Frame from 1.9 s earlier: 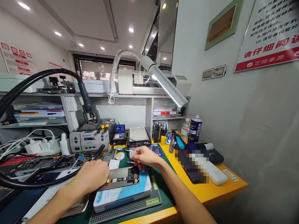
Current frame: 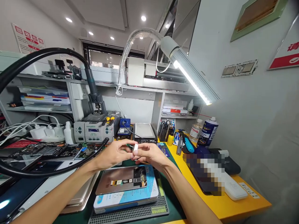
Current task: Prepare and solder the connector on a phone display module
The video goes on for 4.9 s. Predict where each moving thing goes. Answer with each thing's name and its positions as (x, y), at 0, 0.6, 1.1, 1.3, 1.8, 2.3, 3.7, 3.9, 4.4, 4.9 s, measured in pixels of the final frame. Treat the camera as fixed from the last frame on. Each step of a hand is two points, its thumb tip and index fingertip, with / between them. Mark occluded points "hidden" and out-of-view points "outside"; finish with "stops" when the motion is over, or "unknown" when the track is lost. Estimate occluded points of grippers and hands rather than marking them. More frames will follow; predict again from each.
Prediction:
left hand: (134, 155)/(138, 144) (133, 156)/(137, 145) (131, 156)/(135, 144) (131, 156)/(136, 143) (132, 160)/(137, 146) stops
right hand: (134, 153)/(133, 150) (133, 154)/(132, 149) (131, 154)/(130, 148) (131, 153)/(130, 148) (131, 155)/(131, 151) (131, 156)/(130, 153) (131, 159)/(130, 153) stops

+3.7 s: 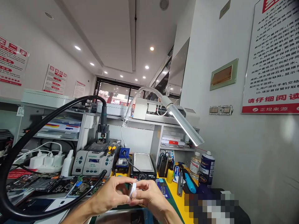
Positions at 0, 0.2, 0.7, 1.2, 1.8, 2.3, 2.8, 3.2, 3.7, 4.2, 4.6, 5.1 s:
small round flux tin: (134, 190) (133, 191) (133, 190) (133, 190) (136, 187) (134, 188) (134, 188) (135, 185) (140, 181) (143, 179) stops
round flux tin lid: (131, 189) (131, 190) (130, 190) (131, 190) (133, 187) (132, 188) (131, 188) (130, 184) (130, 184) (123, 183) (118, 190) (119, 193)
left hand: (131, 203)/(137, 184) (132, 203)/(137, 184) (131, 202)/(137, 183) (131, 201)/(136, 182) (133, 197)/(136, 178) (133, 197)/(137, 181) (133, 198)/(137, 182) (132, 191)/(138, 178) (130, 189)/(135, 177) (127, 189)/(127, 177) (119, 198)/(123, 186) (120, 200)/(123, 188)
right hand: (132, 197)/(130, 190) (131, 198)/(130, 191) (132, 196)/(130, 189) (132, 197)/(130, 190) (136, 182)/(132, 193) (133, 189)/(131, 195) (133, 188)/(131, 194) (138, 177)/(132, 191) (144, 175)/(135, 186) (146, 174)/(138, 181) stops

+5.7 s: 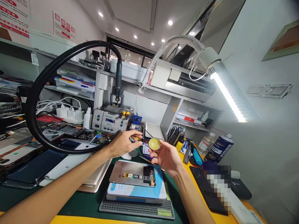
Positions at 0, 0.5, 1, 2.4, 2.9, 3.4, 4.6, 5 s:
small round flux tin: (155, 144) (150, 144) (140, 135) (130, 137) (130, 137) (133, 141) (140, 152) (140, 152)
silver perforated tweezers: (147, 146) (149, 147) (151, 149) hidden hidden (168, 141) (163, 147) (163, 147)
left hand: (143, 142)/(143, 135) (150, 153)/(151, 138) (144, 140)/(141, 130) (134, 142)/(132, 133) (134, 142)/(131, 133) (137, 147)/(134, 136) (141, 158)/(142, 147) (141, 158)/(142, 147)
right hand: (158, 141)/(151, 144) (156, 142)/(148, 143) (153, 146)/(153, 148) unknown

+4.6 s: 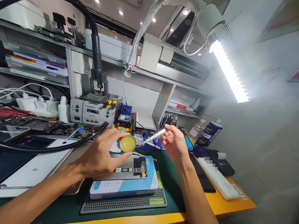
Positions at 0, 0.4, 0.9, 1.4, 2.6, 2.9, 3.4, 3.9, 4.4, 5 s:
small round flux tin: (128, 144) (128, 144) (107, 132) (97, 137) hidden hidden hidden hidden hidden hidden
silver perforated tweezers: (154, 136) (154, 136) (155, 133) (154, 134) (137, 138) (132, 141) (113, 120) (117, 119) (118, 127) (121, 131)
gold-handled precision knife: (138, 157) (138, 157) (138, 157) (138, 157) (138, 157) (137, 156) (136, 154) (146, 150) (143, 132) (141, 139)
left hand: (129, 151)/(130, 138) (129, 151)/(131, 138) (109, 137)/(108, 131) (98, 141)/(98, 137) (122, 137)/(125, 137) (127, 145)/(130, 145) (116, 124)/(117, 131) (121, 130)/(118, 133) (122, 133)/(121, 138) (126, 142)/(121, 143)
right hand: (166, 124)/(169, 132) (165, 125)/(167, 131) (167, 124)/(169, 129) (165, 125)/(167, 129) (153, 128)/(154, 133) (145, 133)/(145, 138) (136, 154)/(136, 155) (139, 139)/(139, 137) (135, 139)/(129, 141) (125, 146)/(128, 148)

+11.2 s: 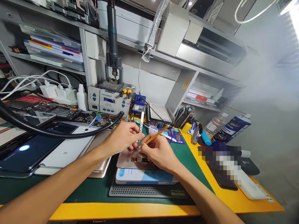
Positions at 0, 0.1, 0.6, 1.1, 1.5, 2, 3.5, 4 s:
left hand: (147, 136)/(141, 136) (146, 137)/(141, 136) (146, 135)/(142, 137) (145, 135)/(143, 139) (146, 135)/(145, 138) (147, 137)/(146, 139) stops
right hand: (143, 145)/(143, 148) (143, 145)/(143, 148) (145, 144)/(146, 146) (146, 142)/(148, 144) (145, 144)/(146, 145) (143, 144)/(143, 146) stops

